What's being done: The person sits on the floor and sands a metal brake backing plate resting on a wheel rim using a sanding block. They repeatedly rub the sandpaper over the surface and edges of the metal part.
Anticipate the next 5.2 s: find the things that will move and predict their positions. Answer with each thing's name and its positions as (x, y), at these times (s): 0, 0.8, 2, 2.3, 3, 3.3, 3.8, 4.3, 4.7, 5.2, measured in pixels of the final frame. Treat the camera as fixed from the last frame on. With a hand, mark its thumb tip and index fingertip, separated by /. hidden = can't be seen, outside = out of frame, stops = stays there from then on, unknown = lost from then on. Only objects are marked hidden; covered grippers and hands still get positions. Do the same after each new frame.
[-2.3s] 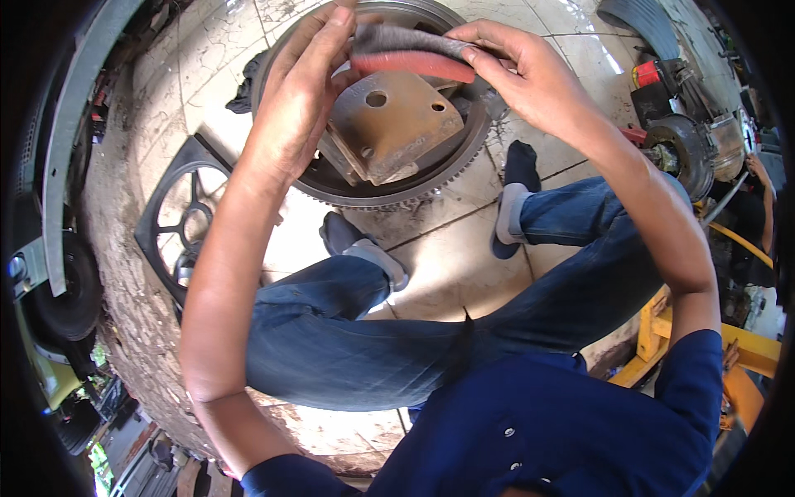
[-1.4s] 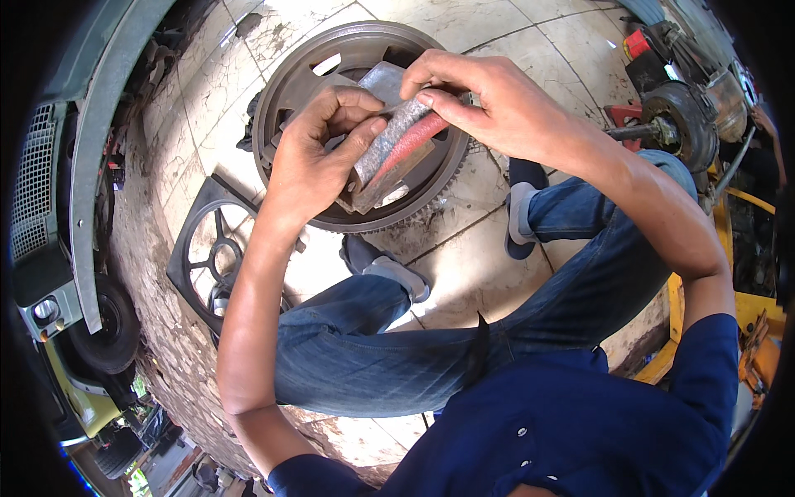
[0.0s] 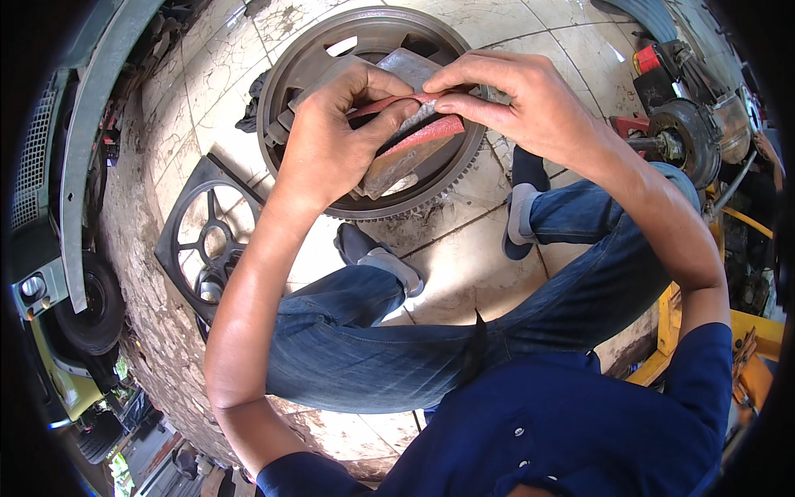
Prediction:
left hand: (404, 109)/(403, 94) (404, 114)/(403, 100) (399, 117)/(402, 104) (398, 121)/(401, 107) (394, 120)/(405, 110) (395, 131)/(405, 107) (391, 115)/(400, 99) (393, 119)/(397, 104) (389, 115)/(391, 103) (405, 124)/(408, 94)
right hand: (443, 108)/(431, 84) (447, 103)/(427, 85) (469, 109)/(439, 89) (474, 115)/(438, 101) (460, 122)/(432, 101) (457, 117)/(438, 103) (464, 127)/(434, 107) (464, 121)/(430, 103) (456, 117)/(430, 98) (454, 109)/(439, 87)

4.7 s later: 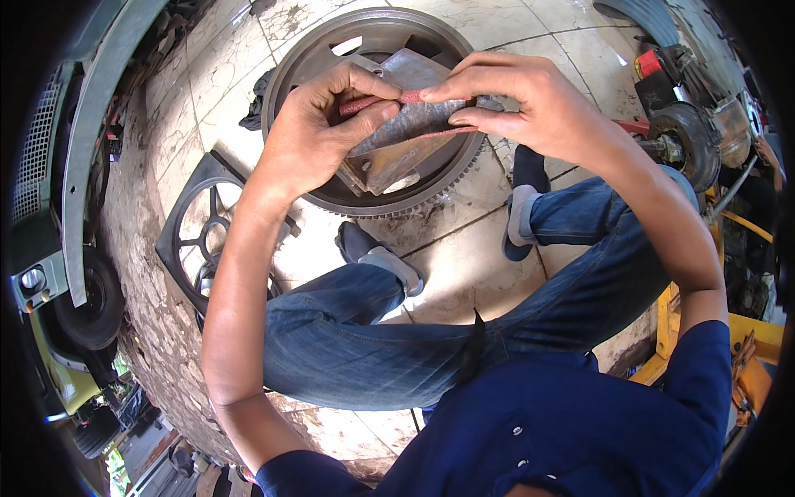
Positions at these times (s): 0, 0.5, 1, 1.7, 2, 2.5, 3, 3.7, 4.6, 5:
red and grey sandpaper sheet: (415, 118) (424, 123) (420, 130) (423, 134) (430, 135) (423, 133) (420, 123) (417, 105) (405, 123) (407, 115)
left hand: (391, 114)/(393, 102) (406, 123)/(410, 94) (402, 116)/(405, 101) (408, 122)/(411, 108) (414, 129)/(415, 108) (400, 122)/(409, 110) (399, 118)/(406, 102) (390, 122)/(394, 92) (362, 91)/(357, 82) (366, 89)/(363, 78)
right hand: (456, 116)/(431, 98) (454, 109)/(440, 87) (453, 114)/(435, 91) (450, 116)/(437, 99) (454, 115)/(443, 103) (452, 118)/(435, 107) (448, 117)/(428, 95) (450, 108)/(435, 83) (452, 134)/(413, 119) (446, 130)/(406, 111)

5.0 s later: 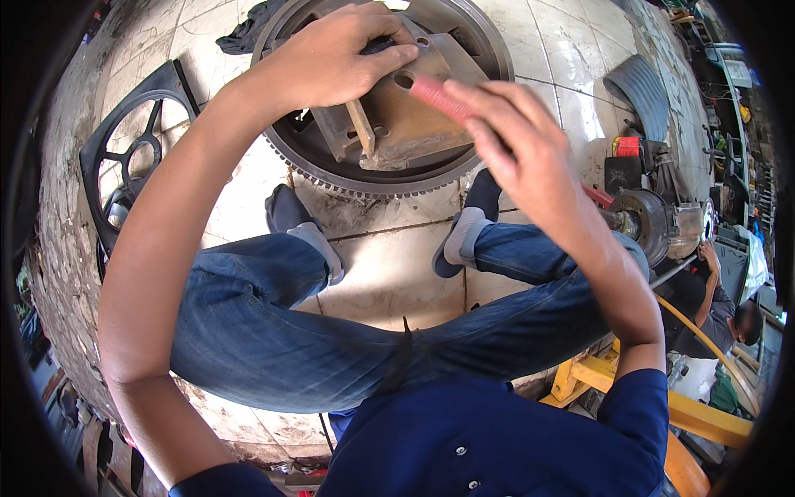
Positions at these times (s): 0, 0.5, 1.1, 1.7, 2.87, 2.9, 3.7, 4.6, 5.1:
red and grey sandpaper sheet: (441, 98) (439, 113) (433, 109) (434, 104) (417, 117) (426, 110) (446, 84) (426, 105) (411, 114)
left hand: (404, 51)/(400, 41) (378, 50)/(399, 45) (385, 50)/(392, 46) (391, 45)/(389, 45) (387, 51)/(392, 49) (389, 50)/(393, 48) (364, 6)/(363, 21) (345, 27)/(367, 19) (345, 24)/(365, 23)
right hand: (468, 130)/(447, 93) (452, 149)/(439, 89) (439, 176)/(433, 99) (433, 177)/(430, 94) (418, 198)/(395, 133) (423, 188)/(404, 123) (427, 174)/(419, 91) (421, 184)/(406, 109) (412, 188)/(402, 109)

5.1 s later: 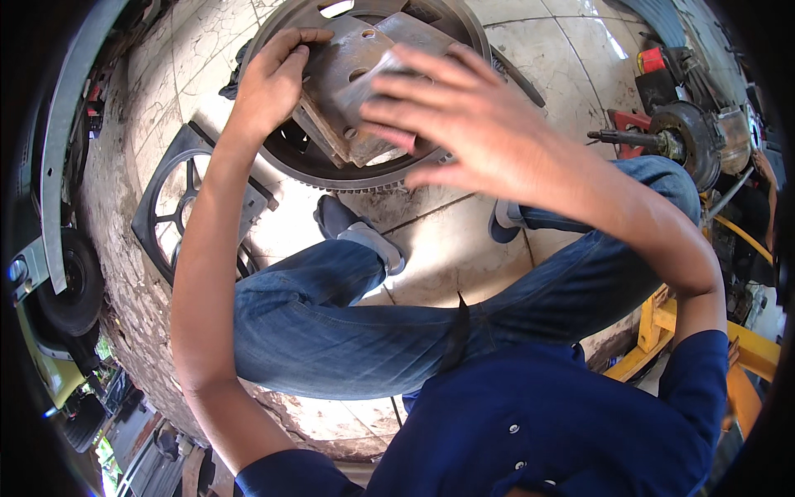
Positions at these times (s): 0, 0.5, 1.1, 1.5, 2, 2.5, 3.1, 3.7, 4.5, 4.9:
red and grey sandpaper sheet: (388, 102) (387, 79) (382, 99) (405, 68) (406, 82) (363, 101) (360, 94) (341, 92) (305, 63) (304, 66)
left hand: (302, 46)/(323, 35) (305, 43)/(324, 35) (306, 43)/(326, 38) (305, 43)/(324, 38) (306, 42)/(324, 38) (309, 41)/(323, 34) (322, 38)/(326, 28) (297, 28)/(310, 28) (277, 50)/(271, 35) (279, 50)/(268, 37)
right hand: (418, 168)/(374, 102) (393, 158)/(363, 110) (395, 157)/(368, 125) (400, 125)/(386, 92) (409, 125)/(396, 97) (391, 149)/(362, 123) (366, 150)/(357, 112) (348, 123)/(338, 92) (287, 103)/(313, 58) (293, 125)/(312, 60)

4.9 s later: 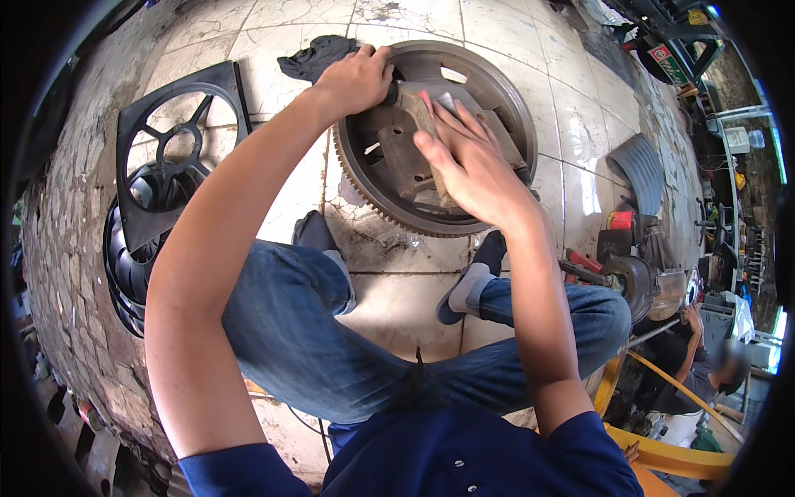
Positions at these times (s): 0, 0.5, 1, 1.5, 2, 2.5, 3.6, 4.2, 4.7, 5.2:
red and grey sandpaper sheet: (439, 107) (442, 114) (449, 154) (449, 162) (446, 151) (441, 142) (434, 97) (431, 99) (433, 113) (436, 120)
left hand: (387, 70)/(384, 52) (384, 70)/(383, 51) (382, 66)/(379, 50) (382, 70)/(378, 53) (380, 81)/(378, 61) (359, 104)/(364, 73) (368, 113)/(365, 66) (376, 107)/(369, 67) stops
right hand: (416, 143)/(431, 103) (425, 153)/(431, 112) (406, 218)/(433, 161) (399, 223)/(435, 156) (400, 207)/(433, 146) (393, 191)/(427, 135) (391, 124)/(416, 94) (413, 115)/(413, 93) (389, 147)/(419, 105) (396, 157)/(422, 117)

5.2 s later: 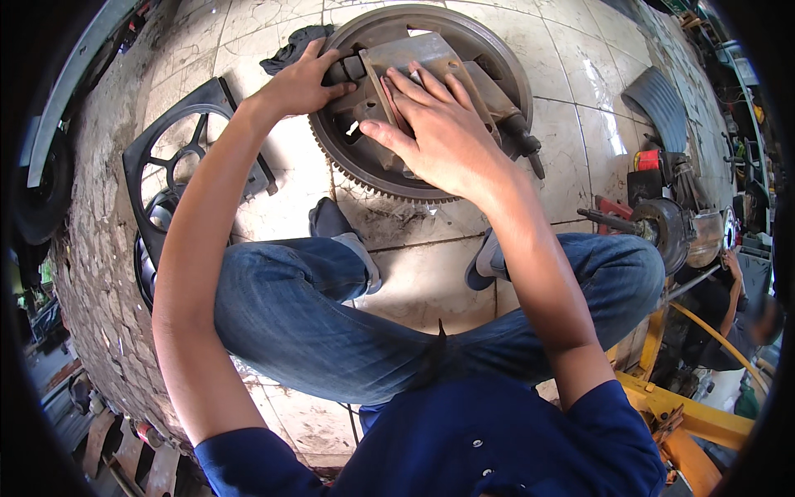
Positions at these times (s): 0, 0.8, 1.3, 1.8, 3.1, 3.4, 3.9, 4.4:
red and grey sandpaper sheet: (406, 84) (408, 76) (408, 79) (412, 82) (415, 89) (405, 65) stops
right hand: (370, 131)/(394, 85) (393, 102)/(391, 81) (393, 101)/(391, 84) (396, 107)/(395, 90) (396, 114)/(394, 97) (391, 87)/(389, 74) stops

